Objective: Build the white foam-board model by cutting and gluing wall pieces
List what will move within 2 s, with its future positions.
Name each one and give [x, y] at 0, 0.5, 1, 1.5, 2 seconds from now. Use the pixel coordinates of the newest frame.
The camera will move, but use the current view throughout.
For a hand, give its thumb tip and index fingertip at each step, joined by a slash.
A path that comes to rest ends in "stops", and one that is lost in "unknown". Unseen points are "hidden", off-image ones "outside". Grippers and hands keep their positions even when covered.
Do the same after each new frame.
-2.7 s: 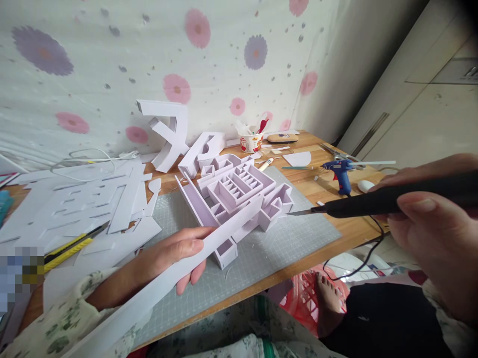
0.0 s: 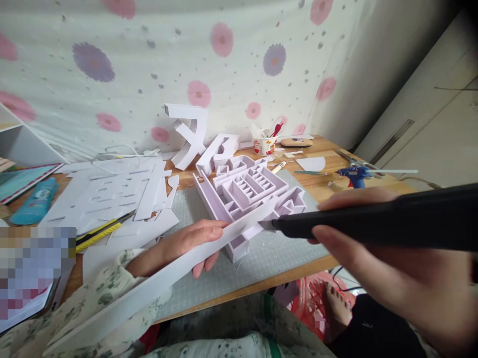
black utility knife: [373, 220] [324, 223] [359, 218] [409, 191] [317, 216]
long white foam-board strip: [179, 268] [178, 269] [178, 270] [174, 259] [181, 250]
left hand: [226, 229]/[237, 241] [225, 230]/[238, 241] [227, 232]/[240, 240] [210, 219]/[222, 249] [201, 209]/[205, 266]
right hand: [323, 231]/[326, 218] [285, 231]/[287, 221] [297, 228]/[299, 218] [364, 197]/[361, 176] [331, 209]/[306, 206]

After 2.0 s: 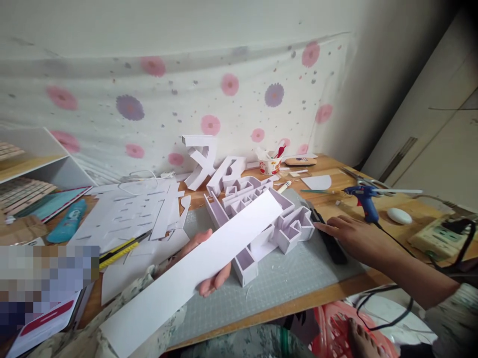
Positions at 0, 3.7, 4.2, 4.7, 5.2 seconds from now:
black utility knife: [329, 237] [320, 215] stops
long white foam-board strip: [196, 268] [171, 224] stops
small white foam-board rectangle: hidden [320, 226] [274, 230] [271, 241] [270, 243]
left hand: [214, 229]/[217, 286] [186, 177]/[186, 168] [267, 231]/[258, 238] [265, 239]/[262, 247] [260, 242]/[258, 248]
right hand: [342, 230]/[316, 226] [320, 244]/[307, 205] [287, 227]/[278, 223] [282, 228]/[281, 236] [281, 230]/[282, 238]

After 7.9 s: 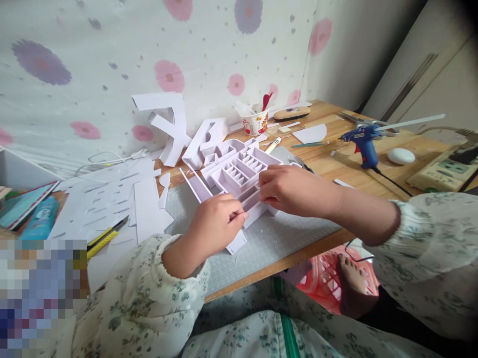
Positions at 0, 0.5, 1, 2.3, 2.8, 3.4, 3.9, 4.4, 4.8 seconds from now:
long white foam-board strip: [147, 209] [147, 209] [147, 209] [147, 209] [147, 209] [147, 209] [147, 209] [144, 205] [130, 195]
small white foam-board rectangle: [255, 212] [253, 214] [253, 214] [312, 221] [302, 218] [288, 214] [296, 219] [298, 222] [300, 224]
left hand: [243, 212]/[238, 224] [227, 190]/[225, 202] [227, 190]/[224, 202] [198, 191]/[201, 190] [200, 196]/[206, 200] [208, 203]/[215, 199] [184, 202]/[189, 202] [164, 222]/[149, 211] [146, 220]/[129, 204]
right hand: [266, 196]/[270, 205] [265, 197]/[271, 207] [266, 199]/[271, 208] [326, 207]/[331, 216] unknown

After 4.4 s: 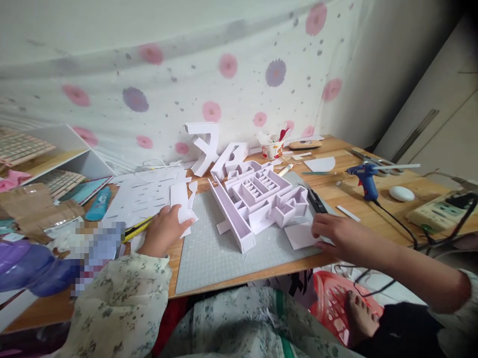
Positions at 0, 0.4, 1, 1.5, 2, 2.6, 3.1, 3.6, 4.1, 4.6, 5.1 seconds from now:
long white foam-board strip: [179, 202] [172, 193] [185, 199] [181, 201] [178, 208] [204, 250] [210, 320] [208, 329] [229, 344] [231, 342] [246, 338]
white foam-board model: [256, 200] [256, 200] [258, 198] [251, 198] [242, 207] [240, 201] [239, 206] stops
left hand: [191, 219]/[181, 208] [179, 214]/[169, 200] [190, 214]/[180, 197] [188, 218]/[183, 206] [178, 220]/[175, 206] [185, 278]/[196, 239] [188, 351]/[218, 297] [210, 304]/[229, 285] [231, 316]/[237, 289] [232, 317]/[238, 288] [244, 318]/[249, 287]
right hand: [318, 240]/[318, 242] [277, 252]/[264, 242] [241, 218]/[244, 220] [263, 206]/[263, 210] [272, 239]/[270, 241] [267, 225]/[260, 212] [231, 292]/[227, 273] [232, 287]/[223, 270] [239, 292]/[228, 269] [239, 293]/[229, 267] [251, 287]/[238, 266]

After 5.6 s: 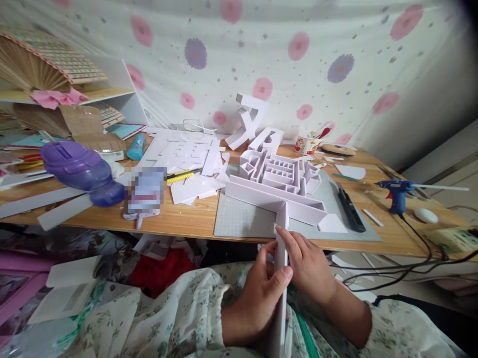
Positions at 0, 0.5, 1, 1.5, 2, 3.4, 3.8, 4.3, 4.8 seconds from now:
black utility knife: [350, 208] [350, 208] [350, 208] [350, 208] [353, 209] [342, 206] [325, 204] [325, 203] [375, 193]
long white foam-board strip: [281, 278] [281, 276] [277, 269] [270, 270] stops
right hand: [286, 247]/[276, 229] [285, 246]/[276, 228] [298, 241]/[291, 218] [366, 209]/[341, 199] [361, 202]/[359, 200] [326, 216]/[329, 213] [311, 211]/[317, 215] [310, 211]/[319, 216] [351, 196]/[350, 204]

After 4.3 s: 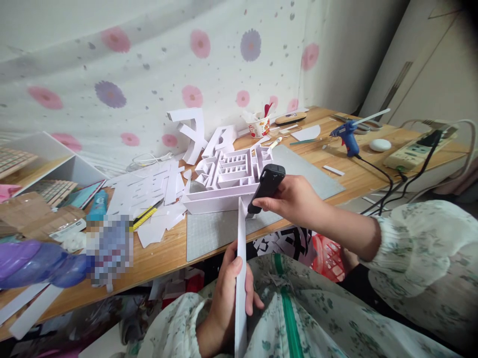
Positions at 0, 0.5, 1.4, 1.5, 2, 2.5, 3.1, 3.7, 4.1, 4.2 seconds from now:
black utility knife: [265, 189] [281, 168] [319, 172] [319, 172] [319, 172] [318, 170] [383, 174] [377, 176] [368, 182] [363, 181]
long white foam-board strip: [240, 273] [240, 275] [227, 213] [240, 202] [258, 185] [283, 212] [305, 203] [299, 208] stops
left hand: [240, 255]/[246, 246] [238, 255]/[248, 253] [219, 197]/[222, 243] [231, 186]/[230, 231] [278, 170]/[291, 183] [308, 177]/[314, 201] [327, 181]/[327, 181] [316, 185]/[313, 188] [310, 187]/[306, 190] [310, 187]/[306, 192]
right hand: [254, 203]/[265, 204] [259, 182]/[269, 186] [301, 147]/[290, 152] [296, 142]/[287, 157] [301, 136]/[304, 158] [307, 167]/[310, 164] [382, 162]/[360, 157] [391, 179]/[364, 158] [372, 189]/[375, 187] [369, 192]/[382, 188]

